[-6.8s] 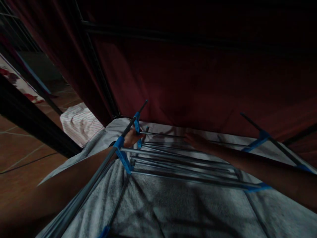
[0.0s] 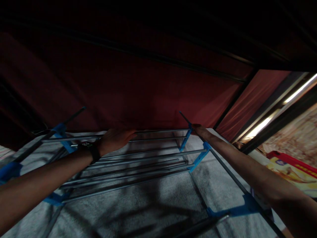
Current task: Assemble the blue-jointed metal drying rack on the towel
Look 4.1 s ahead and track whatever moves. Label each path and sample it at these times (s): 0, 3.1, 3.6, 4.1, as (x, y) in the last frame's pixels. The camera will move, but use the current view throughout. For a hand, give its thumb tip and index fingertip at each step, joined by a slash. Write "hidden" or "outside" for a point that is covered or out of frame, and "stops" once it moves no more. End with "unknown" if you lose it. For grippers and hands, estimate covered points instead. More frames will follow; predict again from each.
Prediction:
metal drying rack with blue joints: (133, 165) hidden (145, 168) (147, 167)
thin metal rod: (118, 134) (146, 132) (145, 132) hidden
right hand: (189, 126)/(190, 128) (176, 133)/(169, 132) (169, 134)/(165, 130) unknown

